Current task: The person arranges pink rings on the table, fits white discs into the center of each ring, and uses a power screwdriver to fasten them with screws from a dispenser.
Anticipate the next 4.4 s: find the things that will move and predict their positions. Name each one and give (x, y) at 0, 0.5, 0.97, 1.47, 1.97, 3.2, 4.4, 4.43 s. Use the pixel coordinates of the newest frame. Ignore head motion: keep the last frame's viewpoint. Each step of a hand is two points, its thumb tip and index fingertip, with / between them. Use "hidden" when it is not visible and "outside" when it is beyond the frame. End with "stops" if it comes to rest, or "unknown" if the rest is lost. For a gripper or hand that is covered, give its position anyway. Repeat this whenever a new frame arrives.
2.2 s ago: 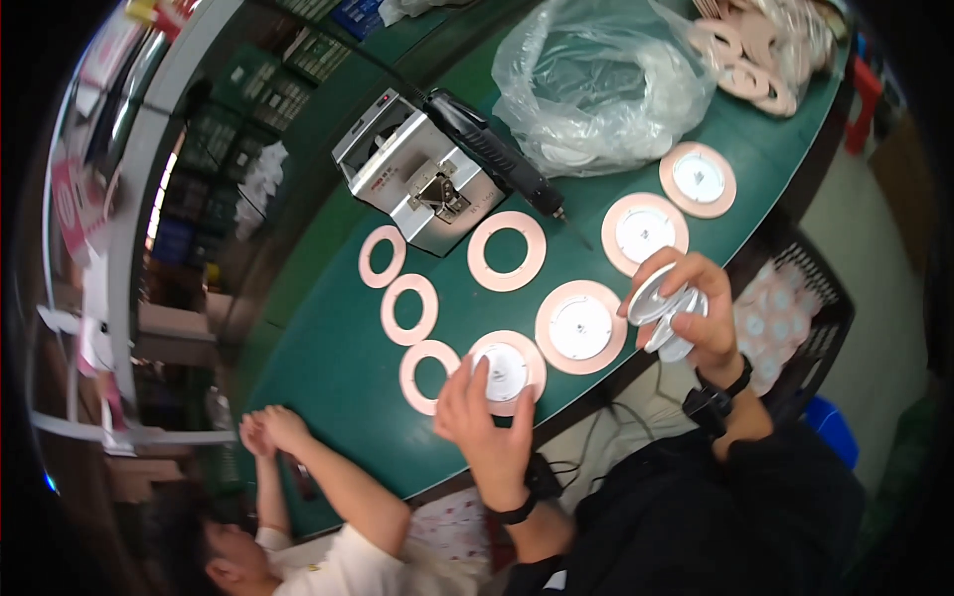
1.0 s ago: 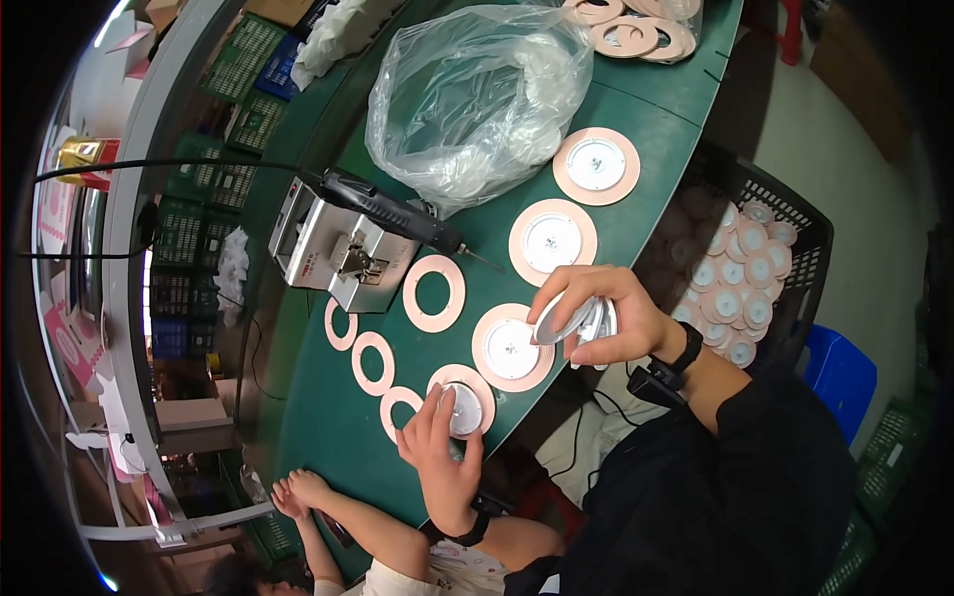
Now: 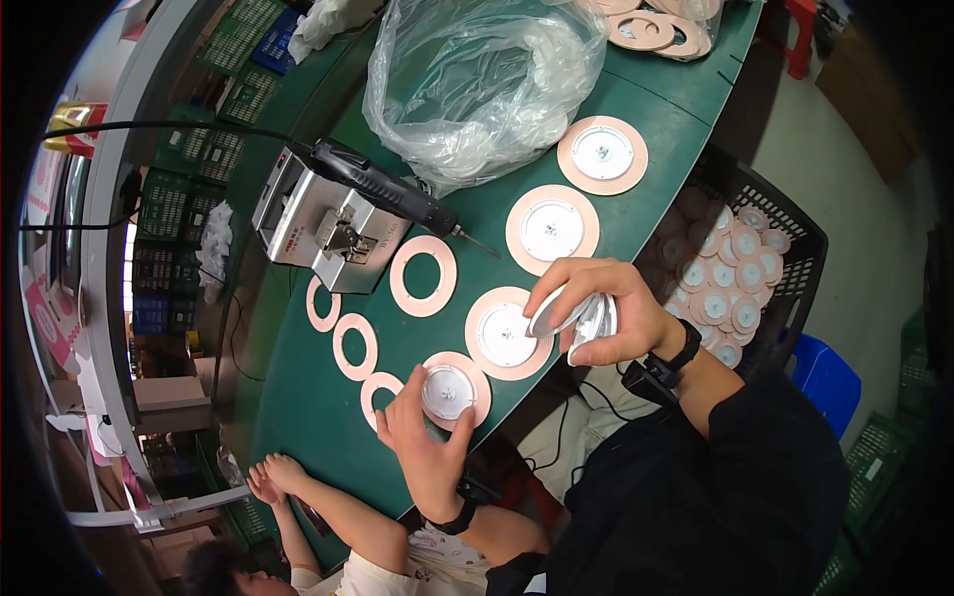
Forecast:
stack of white discs: (577, 316) (573, 316) (521, 414) (457, 451) (455, 440) (457, 440) (406, 470) (405, 469)
white disc: hidden hidden (479, 396) (413, 267) (414, 264) (437, 266) (410, 293) (410, 293)
left hand: (467, 416)/(420, 375) (479, 417)/(433, 374) (552, 438)/(510, 411) (476, 450)/(448, 441) (468, 440)/(444, 437) (469, 440)/(444, 435) (389, 498)/(401, 462) (387, 498)/(400, 462)
right hand: (570, 366)/(554, 327) (570, 367)/(553, 326) (519, 410)/(489, 375) (415, 263)/(390, 252) (443, 275)/(426, 259) (449, 283)/(449, 246) (419, 459)/(399, 446) (415, 459)/(395, 445)

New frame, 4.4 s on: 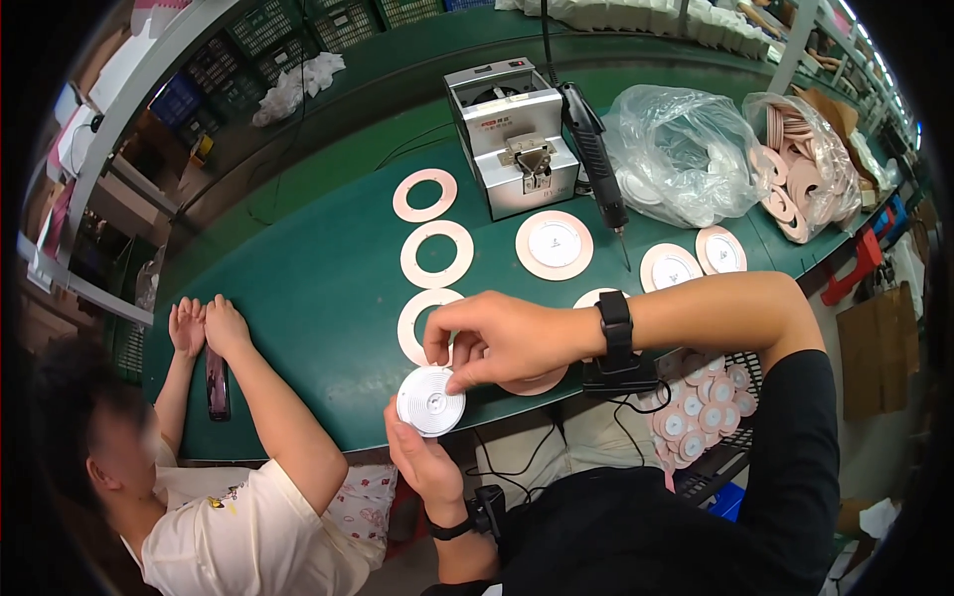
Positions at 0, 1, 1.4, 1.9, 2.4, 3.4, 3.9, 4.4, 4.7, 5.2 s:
white disc: hidden (415, 354) (438, 322) (440, 325) (441, 324) (438, 325) (443, 324) (447, 339) (444, 352) (444, 352)
left hand: (384, 425)/(413, 393) (445, 351)/(387, 321) (457, 327)/(418, 305) (464, 334)/(419, 312) (469, 336)/(425, 309) (459, 336)/(412, 313) (450, 351)/(439, 307) (460, 376)/(453, 346) (467, 390)/(456, 354) (478, 394)/(466, 359)
right hand: (456, 396)/(443, 371) (460, 257)/(447, 246) (444, 262)/(431, 260) (439, 261)/(432, 243) (444, 259)/(431, 251) (439, 270)/(438, 248) (444, 273)/(426, 246) (673, 143)/(675, 151) (644, 185)/(639, 175) (482, 245)/(464, 218)

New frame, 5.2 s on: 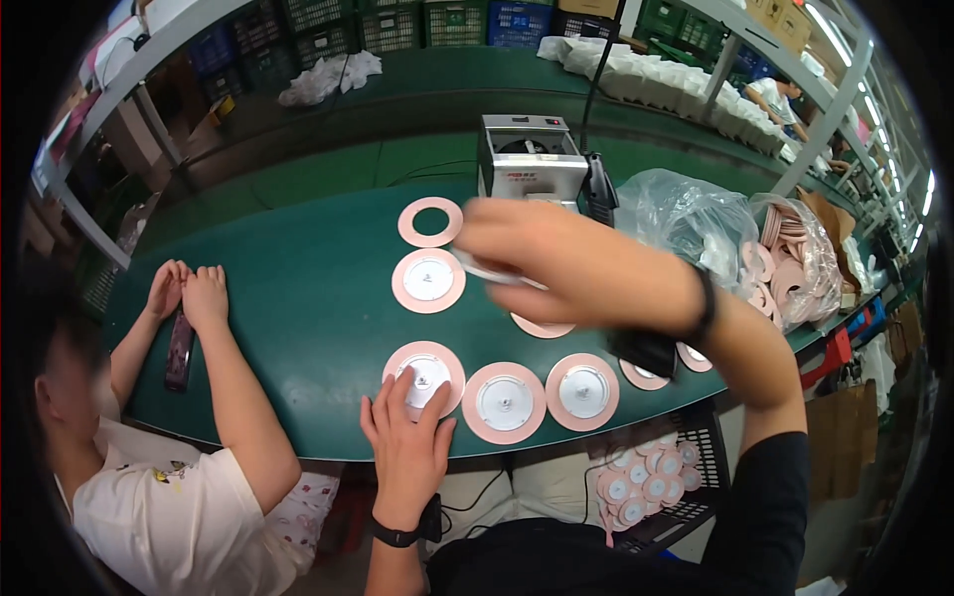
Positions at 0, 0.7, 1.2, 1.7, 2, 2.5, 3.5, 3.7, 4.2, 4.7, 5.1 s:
black electric screwdriver: (599, 194) (599, 194) (599, 194) (599, 194) (599, 194) (599, 194) (607, 220) (673, 185) (603, 102) (734, 319) (731, 341)
white disc: (423, 380) (423, 380) (423, 380) (423, 380) (429, 389) (408, 404) (383, 402) stops
white disc: (428, 279) (428, 279) (428, 279) (428, 279) (428, 279) (445, 335) (452, 351) stops
white disc: (492, 268) (447, 226) (442, 221) (442, 231) (445, 246) (455, 256) (483, 284) stops
pink ring: (431, 222) (431, 222) (431, 222) (441, 233) (446, 250) (462, 276) (483, 285) stops
pink ring: (428, 280) (428, 280) (428, 280) (428, 280) (428, 280) (444, 337) (452, 353) stops
pink ring: (423, 381) (423, 381) (423, 381) (423, 381) (427, 393) (409, 407) (385, 402) stops
right hand: (498, 289)/(487, 260) (439, 243)/(436, 217) (441, 235)/(440, 212) (447, 246)/(441, 228) (455, 266)/(447, 249) (475, 302)/(460, 290) (591, 228)/(605, 208) (644, 188)/(642, 163) (553, 103)/(569, 74) (666, 327)/(685, 261) (673, 347)/(697, 302)

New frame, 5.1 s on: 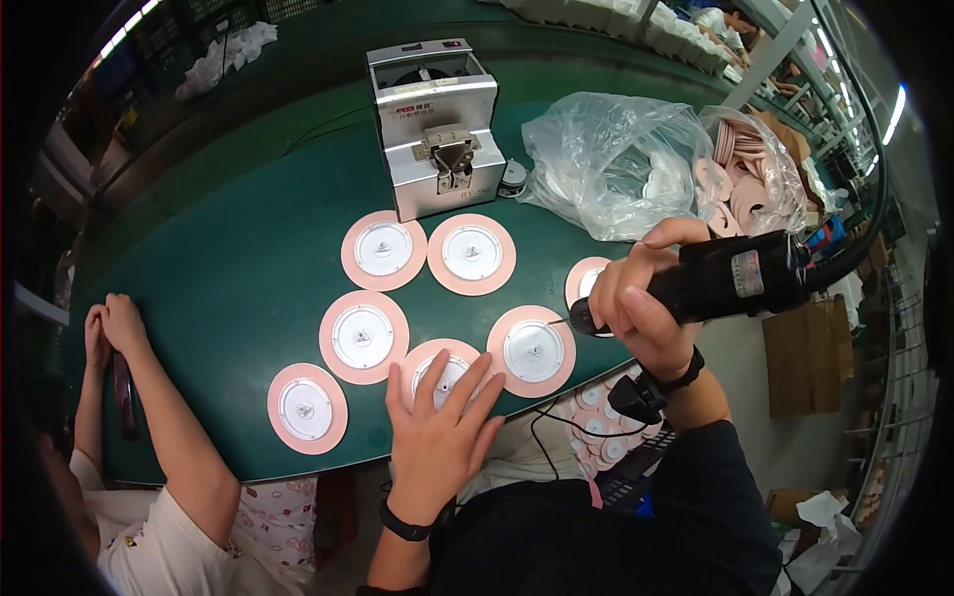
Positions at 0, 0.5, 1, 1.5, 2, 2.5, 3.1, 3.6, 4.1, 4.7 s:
black electric screwdriver: (701, 283) (683, 287) (743, 324) (746, 354) (744, 354) (710, 336) (715, 328) (705, 326) (701, 322) (658, 300)
left hand: (495, 421)/(498, 377) (495, 422)/(502, 377) (531, 426)/(544, 376) (532, 425)/(550, 376) (535, 417)/(562, 365) unknown
right hand: (625, 298)/(651, 237) (600, 308)/(627, 250) (703, 336)/(725, 262) (689, 375)/(714, 301) (683, 370)/(712, 297) (627, 347)/(659, 288) (634, 346)/(665, 286) (623, 345)/(654, 285) (619, 342)/(647, 286) (584, 314)/(607, 247)

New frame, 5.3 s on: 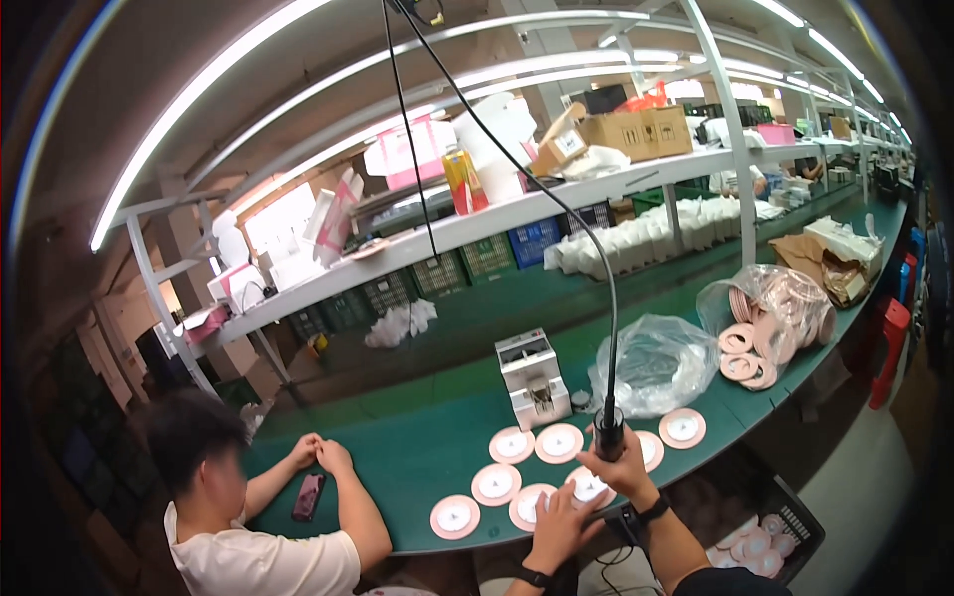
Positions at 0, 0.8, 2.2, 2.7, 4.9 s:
black electric screwdriver: (608, 438) (611, 454) (556, 320) (577, 359) (619, 417)
left hand: (599, 522)/(604, 491) (602, 521)/(604, 495) (601, 529)/(601, 499) (584, 535)/(584, 508) (581, 529)/(585, 507)
right hand: (577, 459)/(589, 432) (574, 473)/(589, 444) (528, 338)/(533, 314) (546, 380)/(549, 353) (588, 437)/(599, 416)

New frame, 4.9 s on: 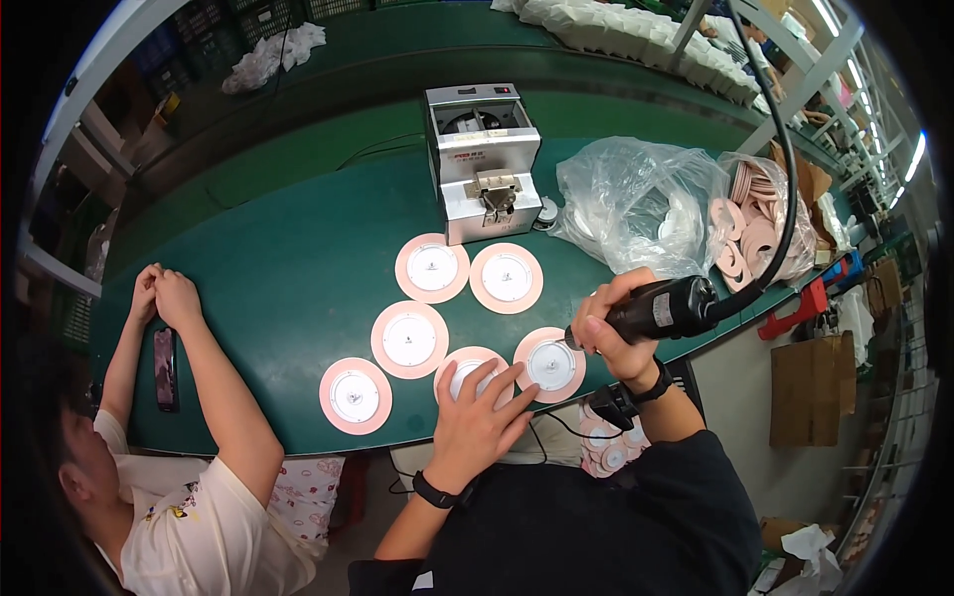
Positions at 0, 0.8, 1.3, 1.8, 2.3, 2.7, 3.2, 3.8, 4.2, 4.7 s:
black electric screwdriver: (644, 314) (536, 101) (639, 330) (613, 337) (616, 298) (536, 105) (658, 364) (632, 385) (643, 381) (780, 442)
pink ring with white disc: (550, 365) (550, 365) (550, 365) (550, 365) (550, 365) (550, 365) (550, 365) (550, 365) (548, 363) (598, 398)
right hand: (585, 322)/(611, 295) (482, 111)/(493, 73) (567, 346)/(586, 290) (544, 350)/(563, 317) (551, 319)/(564, 252) (484, 113)/(492, 74) (590, 375)/(611, 323) (567, 390)/(584, 360) (574, 381)/(593, 354) (767, 448)/(804, 386)

